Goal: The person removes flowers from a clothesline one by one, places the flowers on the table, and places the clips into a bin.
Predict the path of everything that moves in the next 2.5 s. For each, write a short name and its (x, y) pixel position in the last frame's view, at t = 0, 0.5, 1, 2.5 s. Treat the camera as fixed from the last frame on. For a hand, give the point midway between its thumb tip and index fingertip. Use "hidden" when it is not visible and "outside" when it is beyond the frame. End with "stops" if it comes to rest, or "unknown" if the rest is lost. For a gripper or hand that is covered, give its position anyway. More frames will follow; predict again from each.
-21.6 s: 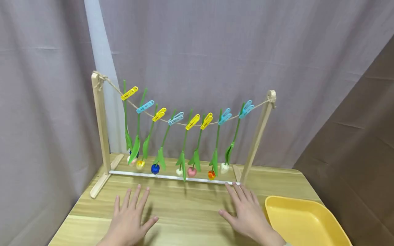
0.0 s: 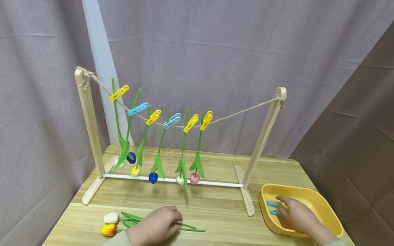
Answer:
left hand: (188, 223) (194, 186) (202, 168) (211, 144)
right hand: (281, 203) (267, 184) (252, 163) (214, 116)

